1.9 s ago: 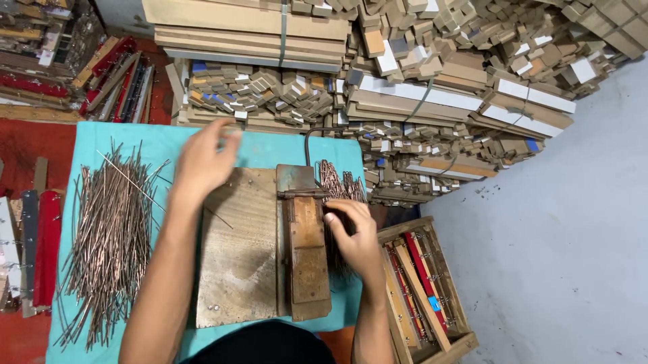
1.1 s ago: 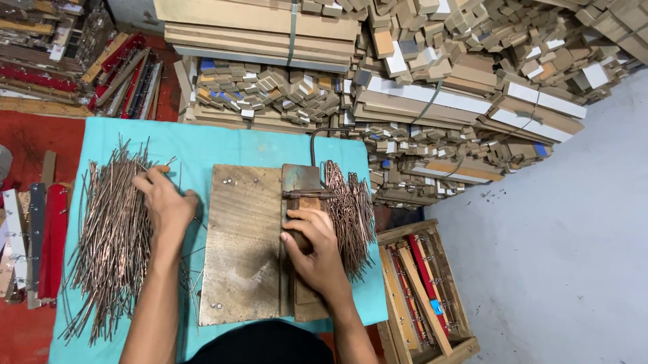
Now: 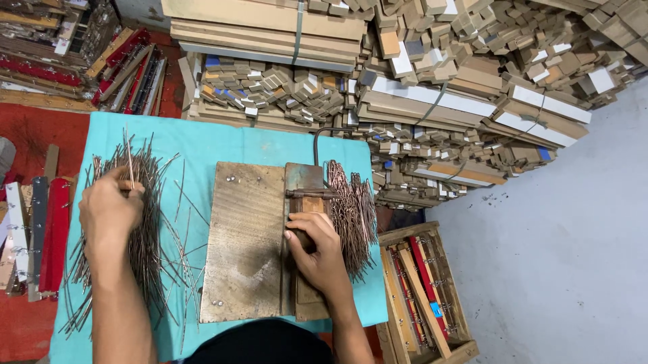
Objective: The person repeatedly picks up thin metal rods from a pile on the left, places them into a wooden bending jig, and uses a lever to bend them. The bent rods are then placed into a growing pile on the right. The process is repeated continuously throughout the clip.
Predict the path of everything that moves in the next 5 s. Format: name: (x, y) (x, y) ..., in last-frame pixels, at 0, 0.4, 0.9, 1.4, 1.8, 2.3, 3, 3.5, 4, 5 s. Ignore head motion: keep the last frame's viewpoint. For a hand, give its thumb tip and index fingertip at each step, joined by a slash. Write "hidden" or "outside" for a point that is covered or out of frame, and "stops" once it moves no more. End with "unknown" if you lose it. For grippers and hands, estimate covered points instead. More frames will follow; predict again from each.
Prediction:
small bunch of copper rods: hidden hidden hidden (142, 174) (145, 145) (235, 161) (242, 159) (246, 148) (243, 138) (287, 141)
left hand: (133, 194)/(125, 166) (142, 193)/(120, 164) (125, 190)/(116, 162) (142, 190)/(142, 170) (157, 167)/(158, 149) (240, 164)/(240, 146) (250, 167)/(249, 148) (254, 161)/(250, 143) (254, 143)/(245, 125) (297, 150)/(288, 136)
right hand: (287, 233)/(285, 228) (288, 232)/(286, 228) (290, 233)/(288, 226) (289, 232)/(288, 229) (295, 229)/(296, 219) (287, 231)/(295, 212) (288, 231)/(294, 211) (288, 230)/(293, 211) (300, 226)/(304, 213) (344, 224)/(344, 221)

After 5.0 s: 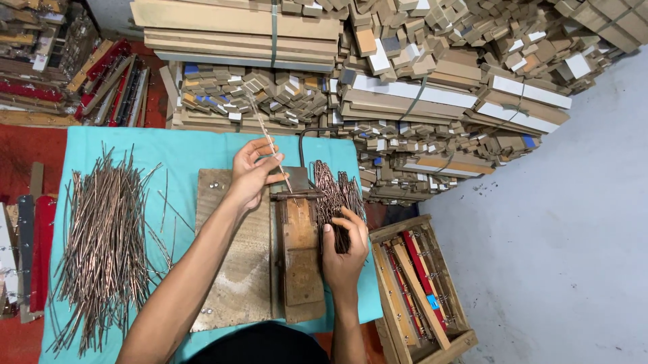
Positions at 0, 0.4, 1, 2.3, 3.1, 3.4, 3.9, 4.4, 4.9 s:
small bunch of copper rods: (271, 146) (289, 169) (298, 183) (299, 185) (299, 186) (299, 185) (298, 186) (298, 186) (298, 197)
bent metal lever handle: (301, 149) (301, 149) (301, 149) (301, 149) (304, 140) (305, 125) (305, 125) (306, 120) (322, 94)
left hand: (280, 154)/(271, 140) (295, 178)/(288, 161) (301, 192)/(297, 173) (301, 178)/(307, 172) (303, 180)/(305, 173) (302, 181)/(304, 171) (286, 147)/(284, 137) (293, 156)/(291, 152) (289, 155)/(291, 157)
right hand: (330, 225)/(330, 222) (330, 227)/(329, 225) (336, 219)/(337, 214) (328, 173)/(333, 171) (294, 156)/(310, 160) (297, 154)/(307, 159) (301, 153)/(309, 156) (300, 139)/(310, 151) (310, 113)/(312, 127)

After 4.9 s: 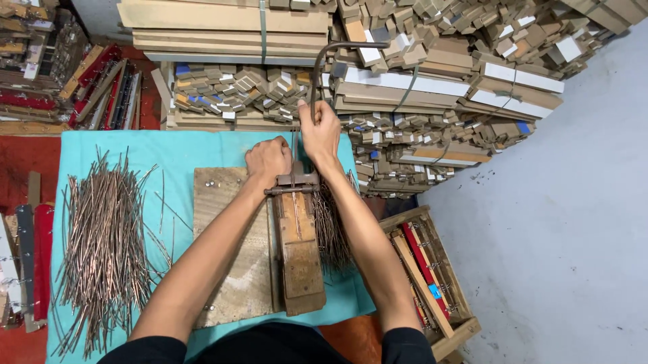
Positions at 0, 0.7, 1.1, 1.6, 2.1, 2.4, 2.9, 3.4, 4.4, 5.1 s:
small bunch of copper rods: (295, 190) (298, 222) (295, 226) (290, 223) (290, 223) (290, 223) (290, 223) (290, 223) (291, 185) (341, 201)
bent metal lever handle: (314, 86) (359, 261) (345, 280) (371, 200) (324, 110) (320, 100) (296, 140) stops
right hand: (302, 105)/(306, 120) (339, 225)/(344, 213) (329, 236)/(338, 244) (341, 163)/(340, 154) (313, 152)/(308, 150) (318, 142)/(309, 147) (302, 164)/(308, 180) (306, 169)/(304, 157) (301, 152)/(310, 148) (341, 182)/(340, 173)

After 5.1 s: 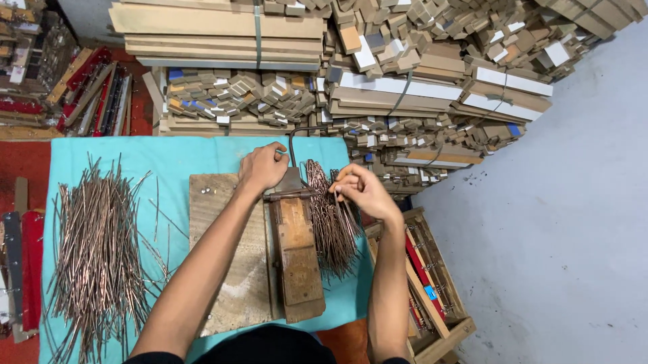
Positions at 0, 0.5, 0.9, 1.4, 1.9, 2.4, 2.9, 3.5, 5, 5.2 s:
small bunch of copper rods: hidden hidden hidden hidden hidden (122, 186) (195, 180) (234, 170) (241, 164) (222, 142)
left hand: (287, 157)/(286, 154) (284, 158)/(289, 151) (207, 182)/(211, 171) (101, 198)/(88, 183) (107, 210)/(84, 168) (124, 191)/(123, 163) (178, 168)/(175, 151) (233, 185)/(237, 162) (246, 175)/(248, 156) (241, 161)/(233, 139)
right hand: (337, 187)/(336, 178) (335, 195)/(338, 188) (344, 201)/(346, 198) (261, 228)/(267, 196) (261, 227)/(266, 195) (264, 228)/(267, 196) (261, 229)/(267, 196) (262, 227)/(269, 194) (264, 224)/(281, 186) (284, 211)/(315, 176)

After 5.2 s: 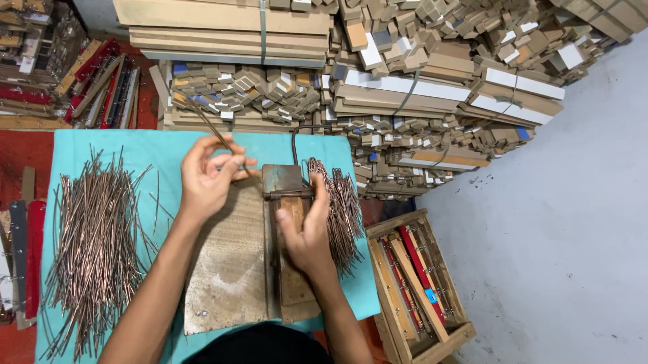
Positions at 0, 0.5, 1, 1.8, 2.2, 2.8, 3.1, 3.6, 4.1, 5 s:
small bunch of copper rods: (221, 139) (267, 139) (290, 174) (289, 178) (290, 184) (290, 185) (291, 185) (290, 187) (290, 187) (291, 216)
bent metal lever handle: (294, 147) (294, 147) (294, 147) (294, 147) (294, 147) (296, 146) (297, 140) (298, 121) (299, 119) (340, 139)
left hand: (240, 158)/(232, 136) (274, 147)/(265, 124) (294, 179)/(292, 158) (292, 174)/(292, 156) (292, 180)/(291, 163) (294, 182)/(293, 165) (294, 183)/(293, 165) (282, 165)/(283, 141) (284, 163)/(283, 154) (279, 159)/(285, 159)
right hand: (282, 210)/(315, 176) (328, 210)/(356, 182) (327, 210)/(350, 181) (364, 205)/(372, 181) (330, 178)/(327, 173) (283, 148)/(298, 165) (282, 151)/(300, 166) (287, 151)/(303, 156) (290, 149)/(301, 156) (318, 147)/(325, 141)

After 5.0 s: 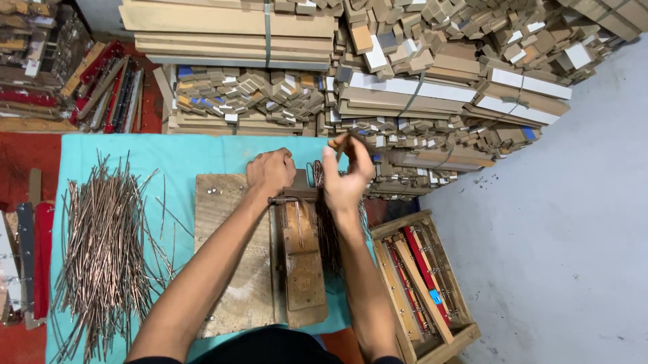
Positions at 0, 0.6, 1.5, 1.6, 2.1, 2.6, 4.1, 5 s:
small bunch of copper rods: (301, 218) (298, 239) (296, 232) (296, 232) (296, 232) (296, 232) (292, 220) (363, 203)
bent metal lever handle: (349, 142) (351, 289) (347, 150) (339, 150) (329, 118) (302, 131) (301, 149) (301, 149)
right hand: (327, 149)/(334, 143) (323, 264)/(343, 258) (334, 165)/(317, 162) (323, 169)/(307, 161) (320, 156)/(306, 163) (303, 155)/(305, 167) (297, 189)/(299, 180) (361, 179)/(365, 165)

